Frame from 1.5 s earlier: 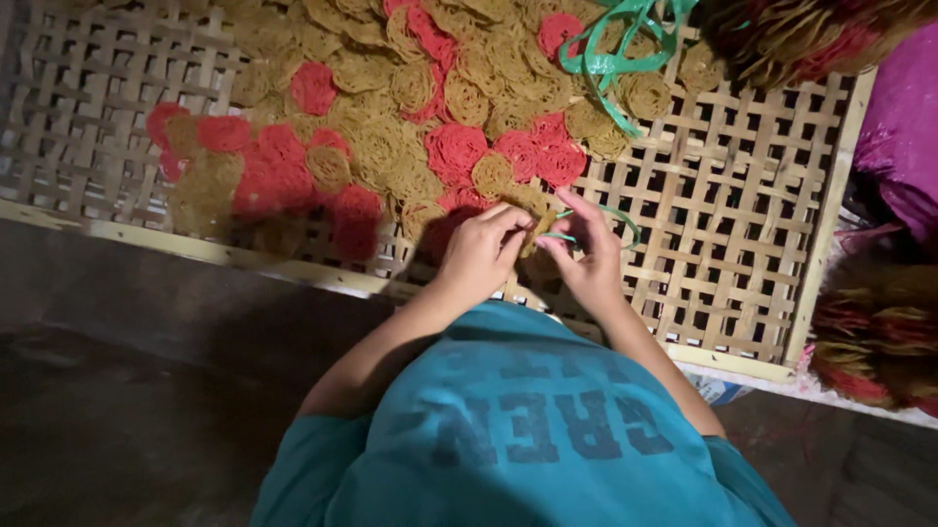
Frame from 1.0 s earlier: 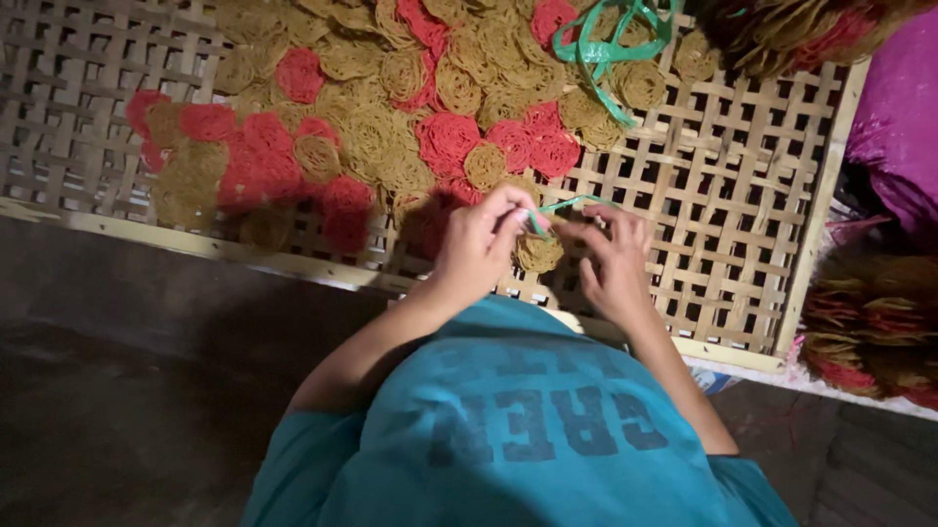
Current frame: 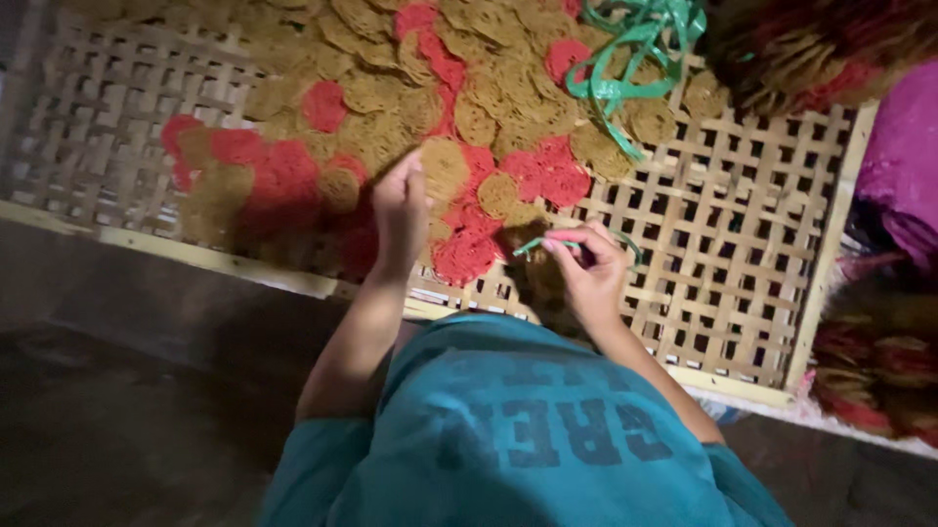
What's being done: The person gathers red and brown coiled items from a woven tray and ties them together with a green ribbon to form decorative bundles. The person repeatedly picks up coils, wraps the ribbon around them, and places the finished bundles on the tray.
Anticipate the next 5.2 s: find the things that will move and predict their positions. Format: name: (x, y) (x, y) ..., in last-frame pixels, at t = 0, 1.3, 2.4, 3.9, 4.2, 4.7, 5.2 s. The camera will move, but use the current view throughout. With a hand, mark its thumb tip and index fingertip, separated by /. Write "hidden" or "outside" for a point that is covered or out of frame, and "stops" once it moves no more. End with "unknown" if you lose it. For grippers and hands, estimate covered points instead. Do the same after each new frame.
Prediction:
green ribbon strand: (564, 243) (551, 253) (568, 218) (565, 213) (565, 205) (558, 206) (553, 213)
brown coil: (440, 168) (538, 266) (519, 271) (525, 276) (527, 279) (526, 274) (523, 269)
left hand: (418, 163)/(436, 145) (518, 230)/(546, 247) (505, 228)/(525, 227) (504, 255)/(505, 249) (509, 254)/(509, 244) (505, 238)/(506, 230) (508, 250)/(509, 242)
right hand: (546, 242)/(551, 234) (552, 253)/(543, 238) (523, 279)/(511, 264) (522, 254)/(525, 249) (520, 249)/(521, 250) (524, 251)/(523, 239) (535, 245)/(539, 246)

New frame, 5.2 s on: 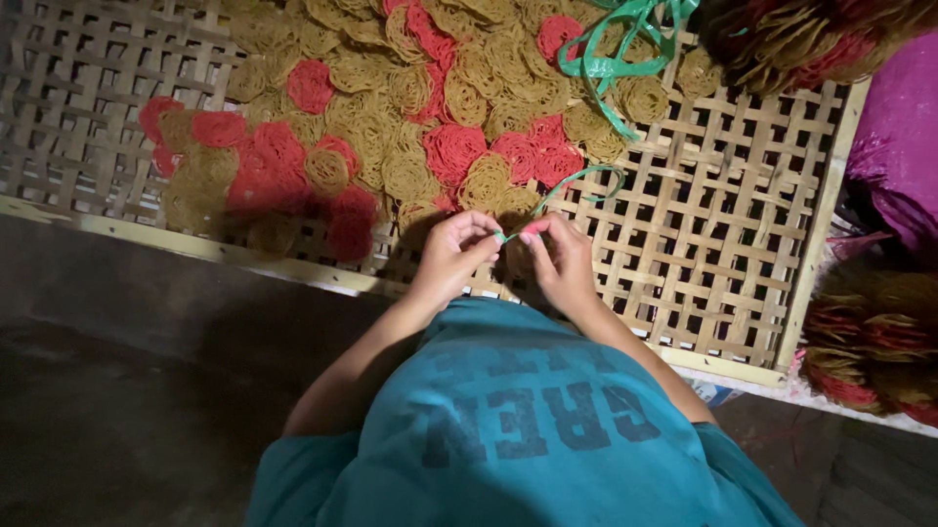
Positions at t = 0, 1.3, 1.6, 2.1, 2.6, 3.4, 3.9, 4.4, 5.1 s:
green ribbon strand: (545, 202) (555, 192) (560, 191) (568, 192) (544, 209) (562, 199) (567, 191) stops
brown coil: (327, 171) (327, 171) (327, 171) (327, 171) (329, 167) (457, 196) (483, 199) stops
left hand: (499, 239)/(500, 232) (520, 243)/(524, 226) (526, 241)/(523, 239) (513, 236)/(510, 213) (362, 174)/(360, 154) (434, 195)/(434, 162) (459, 209)/(455, 171) (465, 211)/(464, 174) (475, 217)/(481, 179)
right hand: (526, 235)/(531, 236) (543, 219)/(552, 216) (610, 182)/(611, 176) (538, 222)/(531, 217) (511, 225)/(507, 217) (496, 221)/(498, 213) (499, 211)/(505, 204) stops

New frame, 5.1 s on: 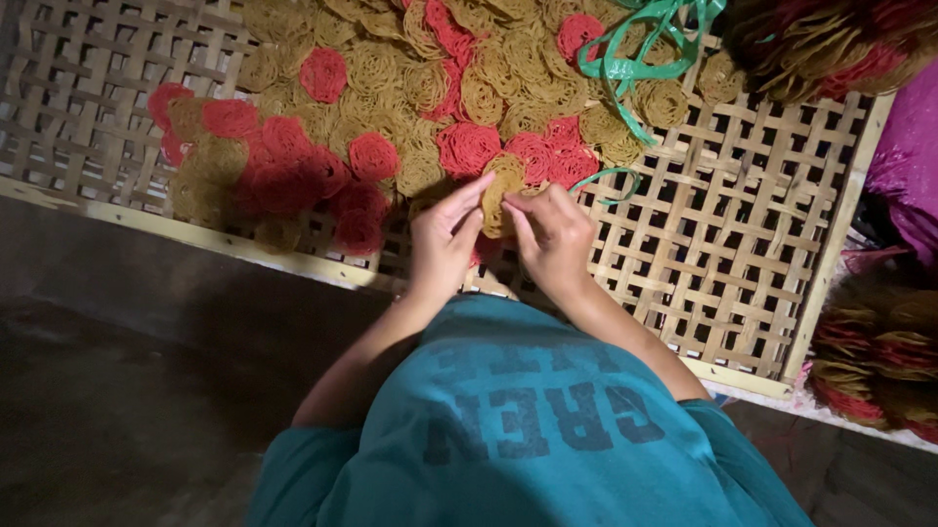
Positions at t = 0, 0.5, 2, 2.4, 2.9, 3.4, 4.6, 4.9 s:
green ribbon strand: (579, 184) (571, 186) (637, 188) (636, 179) (605, 191) (609, 187) stops
brown coil: (500, 192) (523, 219) hidden hidden hidden hidden hidden hidden
brown coil: hidden hidden (546, 185) (548, 182) (573, 255) (565, 258) hidden hidden
red coil: hidden hidden hidden hidden (507, 150) (482, 125) (520, 179) (521, 197)
left hand: (483, 211)/(490, 173) (500, 202)/(494, 200) (534, 169)/(545, 154) (536, 173)/(550, 156) (494, 170)/(495, 147) (489, 146)/(474, 112) (494, 192)/(523, 161) (512, 191)/(527, 180)
right hand: (509, 206)/(512, 198) (551, 225)/(547, 217) (557, 203)/(562, 194) (559, 196)/(567, 187) (581, 224)/(584, 220) (556, 213)/(559, 210) (532, 179)/(548, 171) (533, 197)/(545, 179)

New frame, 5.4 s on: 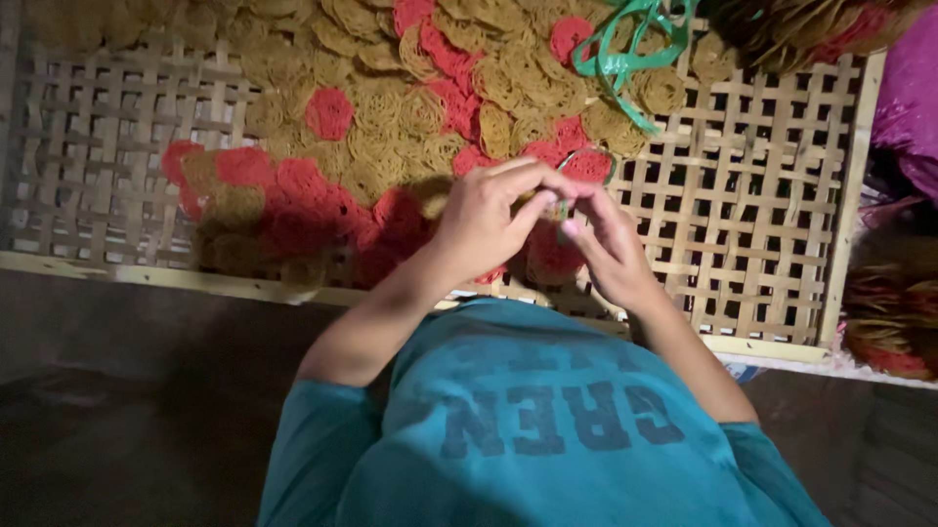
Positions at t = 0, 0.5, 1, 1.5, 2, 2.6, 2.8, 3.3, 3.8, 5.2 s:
green ribbon strand: (566, 198) (570, 191) (584, 177) (575, 190) (571, 206) (566, 204) (581, 185) (578, 185) (571, 201) (581, 189)
red coil: hidden (484, 170) (505, 186) (527, 225) (548, 251) hidden hidden hidden hidden hidden
red coil: hidden hidden hidden hidden hidden (446, 197) (498, 205) (522, 221) (556, 261) hidden
left hand: (549, 194)/(562, 188) (494, 192)/(472, 146) (498, 184)/(506, 158) (520, 210)/(531, 200) (508, 215)/(515, 188) (424, 203)/(428, 190) (479, 213)/(487, 199) (511, 227)/(518, 215) (566, 236)/(567, 228) (504, 220)/(516, 184)
right hand: (572, 224)/(569, 202) (575, 209)/(576, 203) (528, 206)/(534, 202) (536, 221)/(539, 196) (584, 225)/(575, 228) (537, 231)/(541, 228) (533, 220)/(537, 217) (529, 224)/(538, 210) (585, 250)/(581, 229) (527, 219)/(536, 215)

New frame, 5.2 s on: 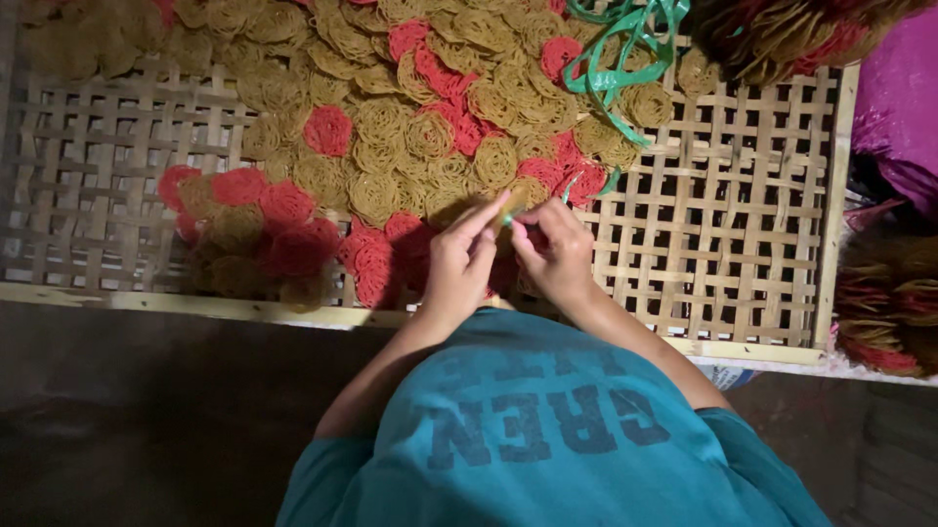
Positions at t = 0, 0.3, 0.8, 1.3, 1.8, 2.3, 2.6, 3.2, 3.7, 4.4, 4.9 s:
brown coil: (514, 203) (517, 206) (522, 223) (545, 259) (547, 256) hidden hidden hidden hidden hidden hidden
brown coil: hidden hidden hidden hidden (402, 151) (509, 201) (510, 199) (516, 207) (510, 210) (506, 220) (515, 238)
left hand: (491, 226)/(502, 189) (497, 231)/(505, 204) (509, 234)/(511, 227) (542, 232)/(546, 222) (382, 161)/(383, 154) (477, 208)/(473, 198) (498, 226)/(496, 215) (499, 240)/(508, 219) (485, 227)/(495, 217) (495, 230)/(498, 222) (502, 241)/(505, 230)
right hand: (514, 224)/(523, 219) (522, 225)/(529, 220) (533, 235)/(535, 212) (557, 237)/(553, 227) (560, 226)/(560, 225) (512, 222)/(517, 215) (513, 223)/(520, 216) (518, 227)/(528, 226) (528, 220)/(535, 220) (525, 239)/(519, 226) (525, 241)/(526, 198)

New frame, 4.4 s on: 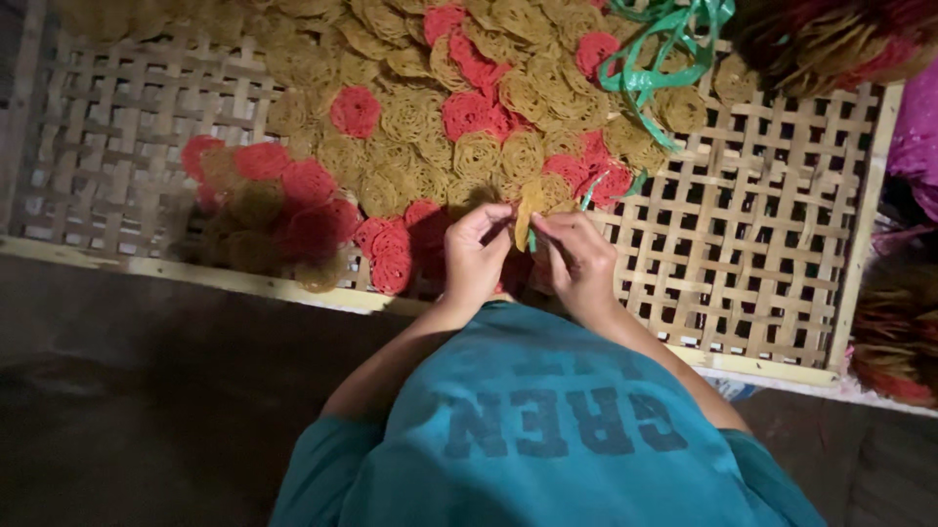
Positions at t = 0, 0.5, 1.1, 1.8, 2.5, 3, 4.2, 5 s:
green ribbon strand: (585, 199) (584, 196) (585, 206) (589, 202) (581, 220) (580, 221) (595, 200) (598, 199)
brown coil: (528, 214) (536, 233) (554, 236) (564, 241) (575, 262) (561, 262) hidden hidden
brown coil: hidden hidden hidden hidden hidden (436, 164) (520, 207) (527, 221)
left hand: (515, 223)/(519, 216) (522, 235)/(527, 225) (539, 250)/(543, 230) (539, 245)/(539, 237) (547, 245)/(550, 230) (470, 181)/(444, 151) (509, 218)/(511, 184) (515, 228)/(527, 204)
right hand: (546, 235)/(541, 221) (545, 237)/(551, 194) (560, 246)/(551, 236) (557, 252)/(559, 239) (579, 257)/(574, 237) (578, 237)/(576, 225) (536, 227)/(542, 220) (539, 228)/(543, 221)

